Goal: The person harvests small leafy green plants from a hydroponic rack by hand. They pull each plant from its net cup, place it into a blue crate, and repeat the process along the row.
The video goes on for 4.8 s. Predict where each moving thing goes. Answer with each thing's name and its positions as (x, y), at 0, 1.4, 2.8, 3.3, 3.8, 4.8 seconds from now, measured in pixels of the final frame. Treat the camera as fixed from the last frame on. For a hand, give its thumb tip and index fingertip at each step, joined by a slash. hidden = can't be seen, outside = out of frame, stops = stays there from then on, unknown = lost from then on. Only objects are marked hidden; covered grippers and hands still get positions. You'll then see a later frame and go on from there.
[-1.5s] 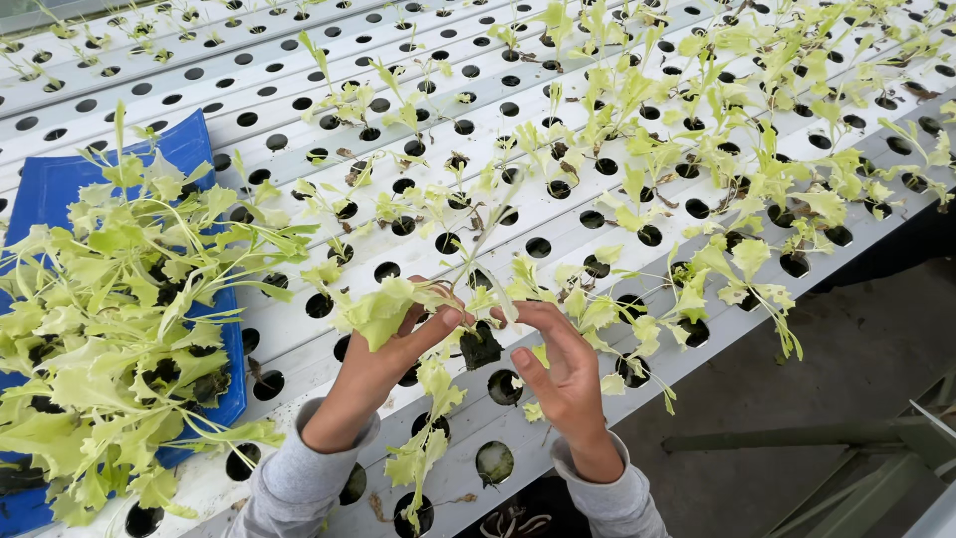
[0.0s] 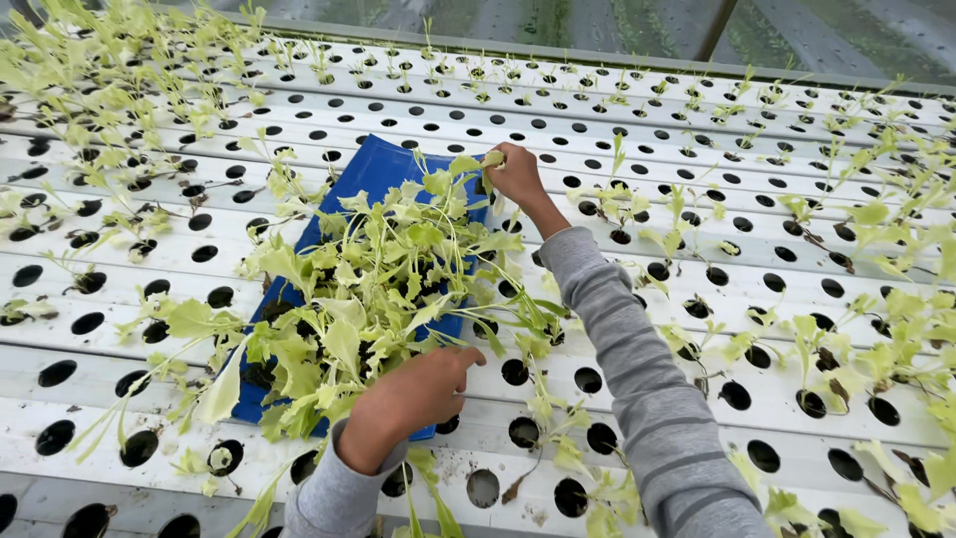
bunch of leafy lettuce seedlings: hidden hidden (905, 349) (911, 344) (915, 343) outside
left hand: (459, 399)/(475, 356) (693, 468)/(707, 467) (821, 468)/(807, 436) (813, 469)/(807, 437) (816, 470)/(803, 436) (806, 462)/(769, 445)
right hand: (486, 166)/(486, 156) (800, 531)/(788, 495) (900, 385)/(916, 380) (920, 378)/(926, 375) (929, 378)/(944, 354) outside

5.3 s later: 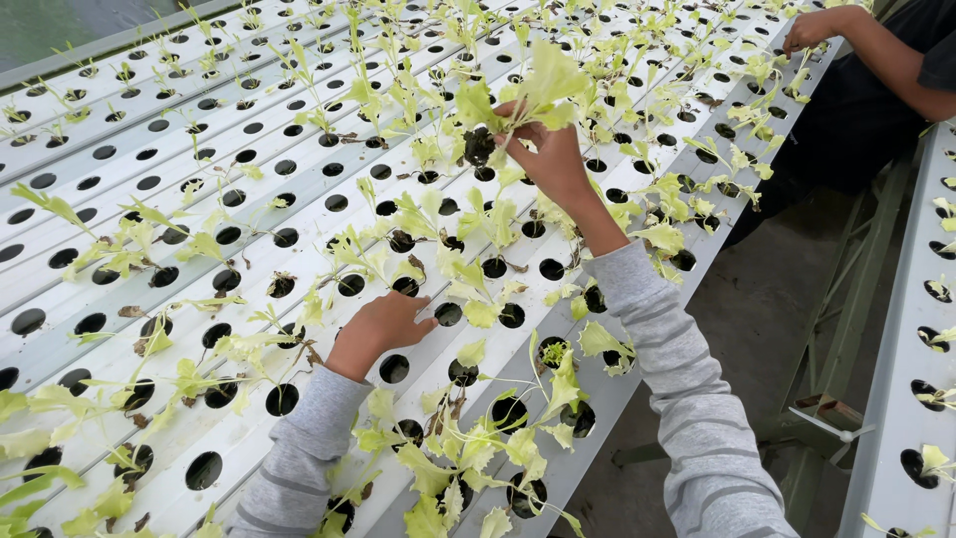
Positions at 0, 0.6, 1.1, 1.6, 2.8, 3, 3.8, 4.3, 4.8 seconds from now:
bunch of leafy lettuce seedlings: (508, 111) (511, 226) (533, 243) (544, 269) (558, 296) (556, 294) (574, 301) (646, 369) (652, 376)
left hand: (429, 318)/(427, 301) (520, 287)/(496, 262) (522, 297)/(510, 288) (526, 323)/(516, 313) (549, 350)/(533, 332) (544, 347)/(529, 331) (567, 360)/(559, 344) (618, 424)/(608, 383) (621, 425)/(614, 390)
right hand: (495, 140)/(499, 115) (510, 272)/(515, 233) (555, 293)/(555, 256) (558, 322)/(548, 317) (561, 352)/(553, 353) (567, 356)/(558, 359) (732, 406)/(718, 405) (645, 420)/(640, 418) (665, 422)/(649, 423)

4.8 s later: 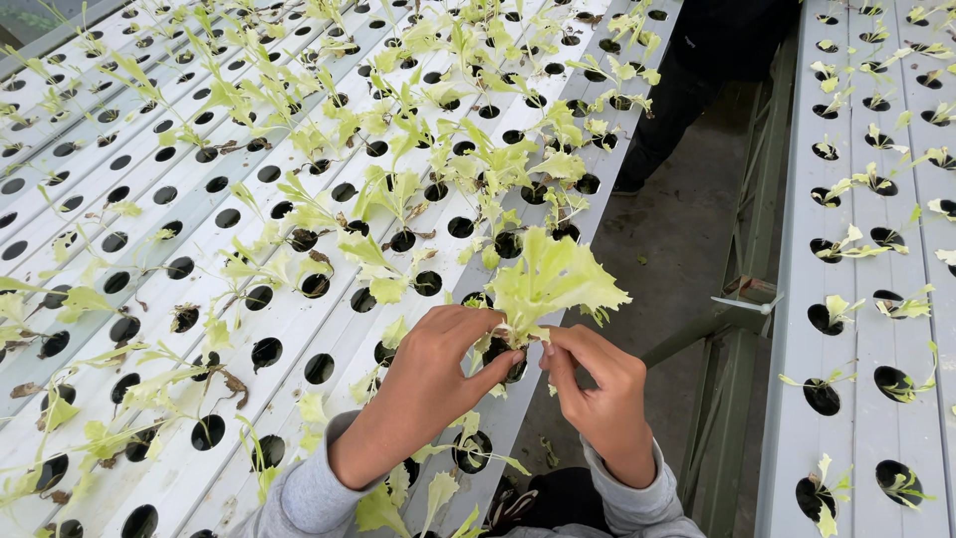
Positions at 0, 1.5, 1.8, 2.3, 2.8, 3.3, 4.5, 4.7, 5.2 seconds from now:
bunch of leafy lettuce seedlings: (529, 302) (527, 296) (501, 276) (413, 233) (305, 246) (252, 212) (341, 202) (344, 205) (351, 226)
left hand: (515, 358)/(503, 326) (519, 350)/(514, 334) (495, 327)/(487, 315) (430, 299)/(418, 280) (341, 293)/(329, 283) (293, 245)/(289, 231) (379, 232)/(347, 224) (400, 234)/(355, 228) (400, 244)/(360, 216)
right hand: (553, 343)/(539, 349) (533, 349)/(528, 351) (594, 348)/(586, 351) (615, 367)/(585, 348) (468, 279)/(462, 273) (379, 214)/(384, 202) (401, 240)/(381, 170) (399, 265)/(388, 183) (408, 267)/(392, 252)

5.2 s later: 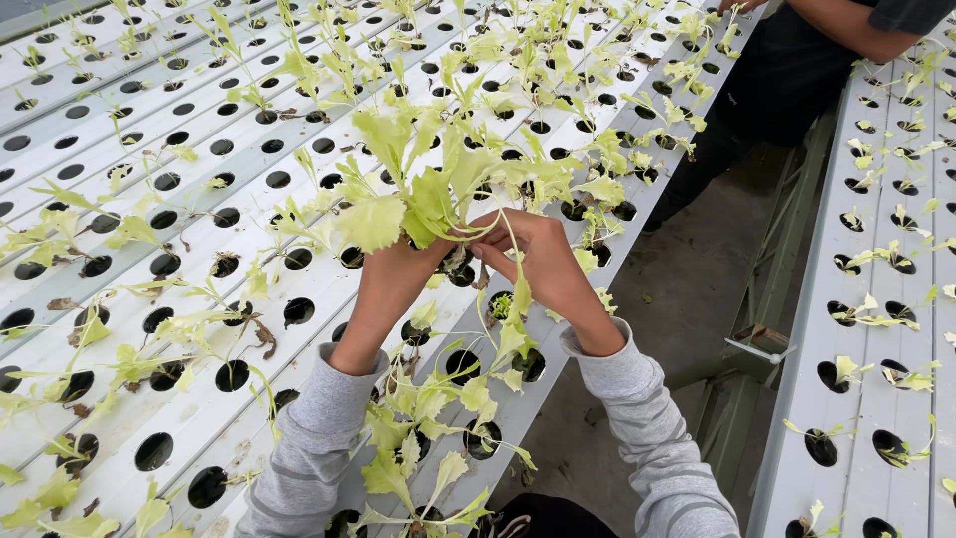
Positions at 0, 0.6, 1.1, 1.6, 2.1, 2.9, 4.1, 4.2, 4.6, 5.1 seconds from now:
bunch of leafy lettuce seedlings: (421, 202) (437, 211) (448, 213) (445, 222) (441, 215) (454, 224) (510, 257) (506, 257) (506, 256) (513, 260)
left hand: (461, 227)/(424, 196) (482, 237)/(432, 200) (487, 253)/(440, 209) (480, 245)/(456, 205) (480, 245)/(444, 205) (507, 258)/(463, 211) (551, 295)/(540, 250) (549, 293)/(541, 248) (552, 296)/(545, 250) (555, 298)/(550, 252)
right hand: (469, 248)/(458, 231) (493, 243)/(476, 248) (475, 269)/(478, 270) (475, 268)/(480, 260) (481, 274)/(470, 275) (614, 361)/(605, 330) (537, 315)/(544, 301) (535, 321)/(540, 306) (553, 315)/(547, 308) (565, 312)/(550, 306)

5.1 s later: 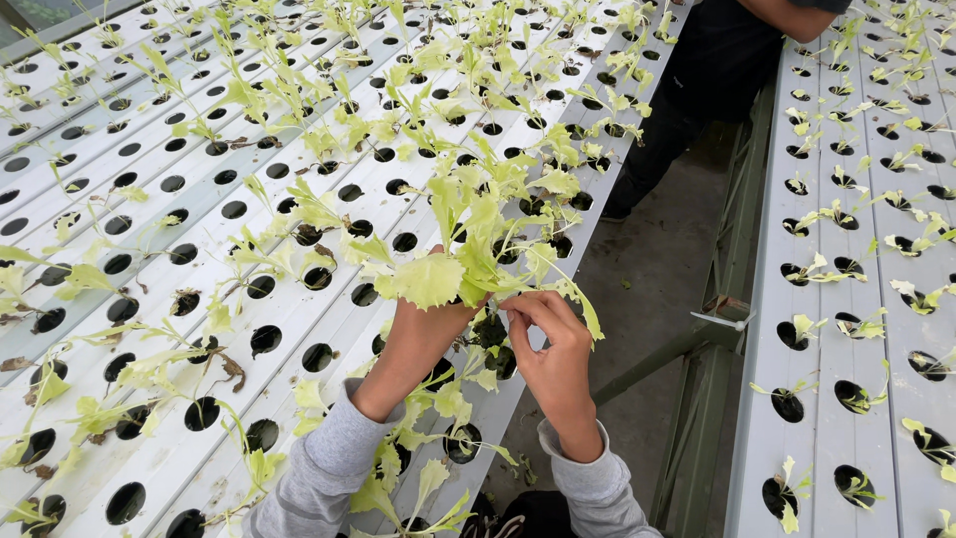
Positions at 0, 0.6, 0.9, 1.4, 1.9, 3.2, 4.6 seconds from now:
bunch of leafy lettuce seedlings: (460, 262) (449, 256) (450, 261) (450, 260) (456, 272) (386, 258) (353, 231)
small pale lettuce seedling: (550, 188) (550, 188) (550, 188) (550, 188) (550, 188) (550, 188) (523, 182)
left hand: (505, 294)/(498, 249) (499, 299)/(496, 254) (501, 300)/(498, 256) (499, 303)/(500, 261) (495, 310)/(498, 271) (434, 272)/(421, 247) (395, 252)/(365, 216)
right hand: (517, 306)/(501, 302) (527, 317)/(513, 305) (550, 339)/(547, 317) (565, 357)/(561, 324) (545, 362)/(545, 308) (553, 291)/(549, 283) (530, 197)/(529, 184)

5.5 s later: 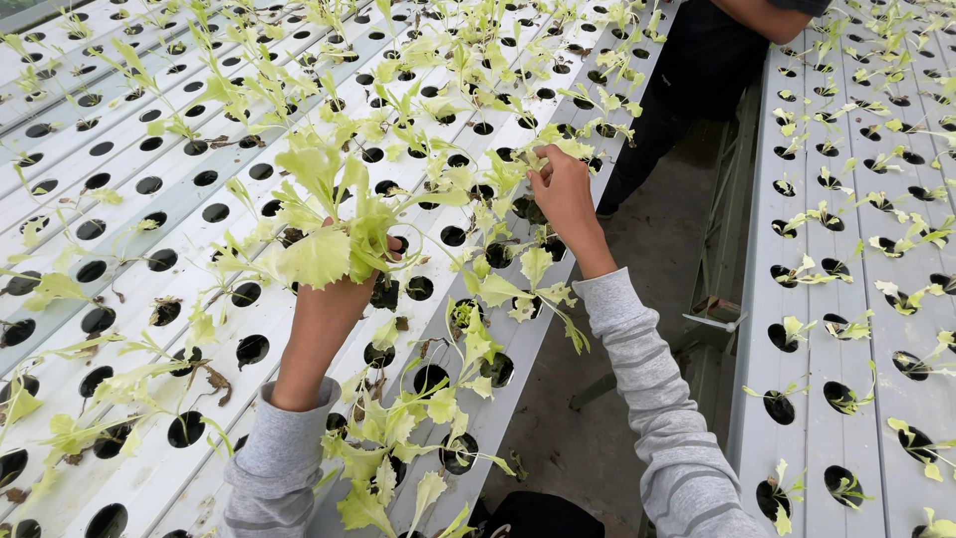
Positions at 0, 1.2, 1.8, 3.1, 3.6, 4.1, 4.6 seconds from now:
bunch of leafy lettuce seedlings: (347, 236) (345, 235) (416, 267) (447, 277) (428, 278) (418, 275) (409, 270)
small pale lettuce seedling: (523, 176) (528, 169) (482, 274) (504, 286) (499, 290) (492, 279) (480, 274)
left hand: (389, 267)/(375, 236) (375, 247)/(351, 229) (414, 273)/(419, 263) (469, 299)/(458, 273) (481, 282)/(466, 256) (474, 276)/(459, 256) (477, 256)/(470, 248)
right hand: (532, 171)/(537, 154) (538, 172)/(537, 143) (499, 279)/(475, 244) (454, 295)/(467, 290) (461, 320)/(465, 281) (467, 312)/(481, 253) (464, 306)/(465, 245)

